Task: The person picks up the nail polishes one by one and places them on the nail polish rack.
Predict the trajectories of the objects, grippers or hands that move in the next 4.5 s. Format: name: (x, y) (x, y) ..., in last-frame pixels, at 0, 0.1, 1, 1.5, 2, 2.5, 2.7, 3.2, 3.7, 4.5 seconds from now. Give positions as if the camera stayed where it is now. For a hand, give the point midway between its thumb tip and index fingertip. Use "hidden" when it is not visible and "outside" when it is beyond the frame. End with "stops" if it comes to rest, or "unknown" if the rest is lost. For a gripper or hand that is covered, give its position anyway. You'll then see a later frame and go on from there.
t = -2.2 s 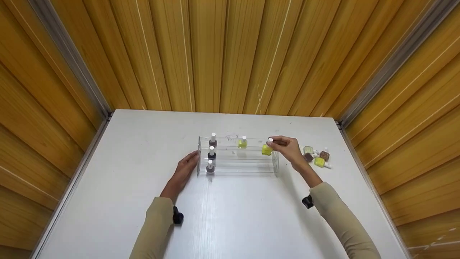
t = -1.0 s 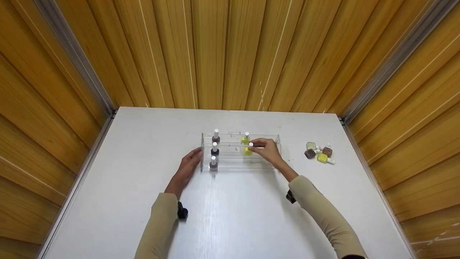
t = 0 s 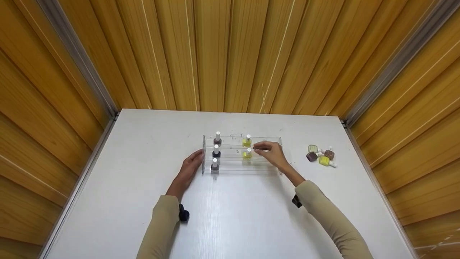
yellow nail polish bottle: (325, 161) (325, 161) (325, 161) (325, 161) (324, 168) (323, 171) (325, 172) (324, 174) (315, 168) (297, 158)
right hand: (259, 150) (264, 149) (330, 168) (335, 168) (333, 169) (333, 169) (334, 169) (332, 169) (323, 161) (306, 153)

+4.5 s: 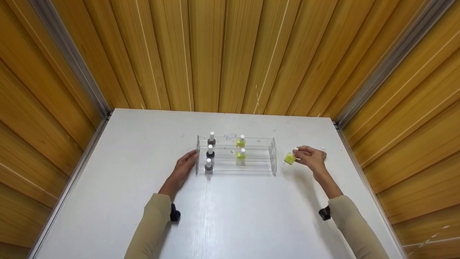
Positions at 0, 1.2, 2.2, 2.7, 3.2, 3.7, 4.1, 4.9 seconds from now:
yellow nail polish bottle: (290, 158) (254, 160) (242, 164) (241, 168) stops
right hand: (299, 153) (260, 154) (247, 161) (246, 166) (248, 166) (284, 154) (310, 155) (316, 156)

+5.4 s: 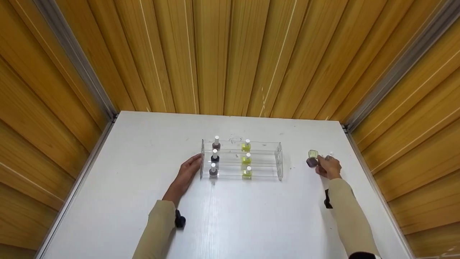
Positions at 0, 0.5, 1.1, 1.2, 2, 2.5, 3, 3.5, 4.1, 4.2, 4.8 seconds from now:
dark purple nail polish bottle: (312, 162) (312, 163) (314, 169) (314, 170) (311, 170) (314, 172) (315, 172) (311, 168) (299, 155) (296, 151) (283, 141)
right hand: (323, 161) (324, 161) (325, 167) (325, 167) (322, 167) (323, 168) (323, 166) (319, 160) (308, 147) (304, 144) (289, 134)

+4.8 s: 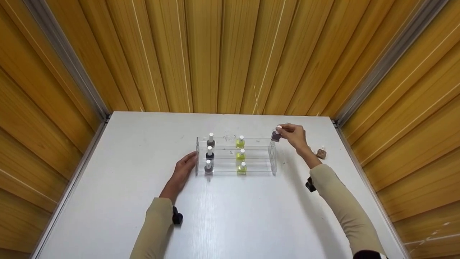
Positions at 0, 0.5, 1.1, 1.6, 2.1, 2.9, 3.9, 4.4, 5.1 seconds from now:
dark purple nail polish bottle: (276, 136) (271, 135) (265, 139) (264, 143) stops
right hand: (282, 129) (277, 129) (270, 134) (269, 139) (272, 140) (330, 149) (333, 154) (330, 153) (328, 160)

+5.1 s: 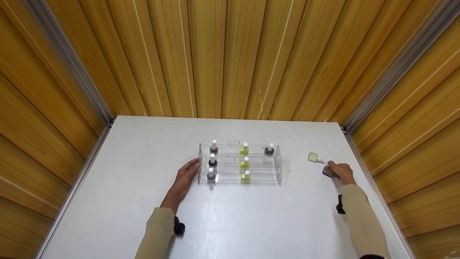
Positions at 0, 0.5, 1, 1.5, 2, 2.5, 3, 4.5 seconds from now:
brown nail polish bottle: (328, 171) (326, 174) (323, 169) (322, 162) (308, 160) (292, 161) (283, 159) (272, 162)
right hand: (336, 169) (331, 168) (332, 162) (332, 158) (317, 155) (299, 155) (290, 155) (277, 159)

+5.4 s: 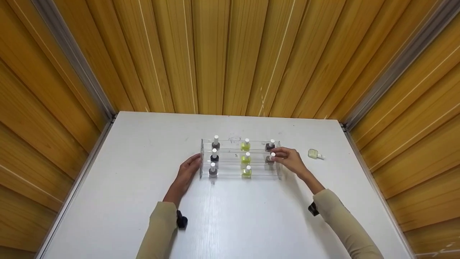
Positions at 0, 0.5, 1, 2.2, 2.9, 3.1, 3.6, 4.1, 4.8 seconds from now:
pale green nail polish bottle: (313, 153) (313, 153) (313, 153) (313, 161) (315, 165) (315, 166) (318, 165) (309, 160) (295, 158)
right hand: (276, 157) (306, 151) (324, 164) (324, 162) (323, 159) (324, 159) (325, 159) (317, 154) (300, 153)

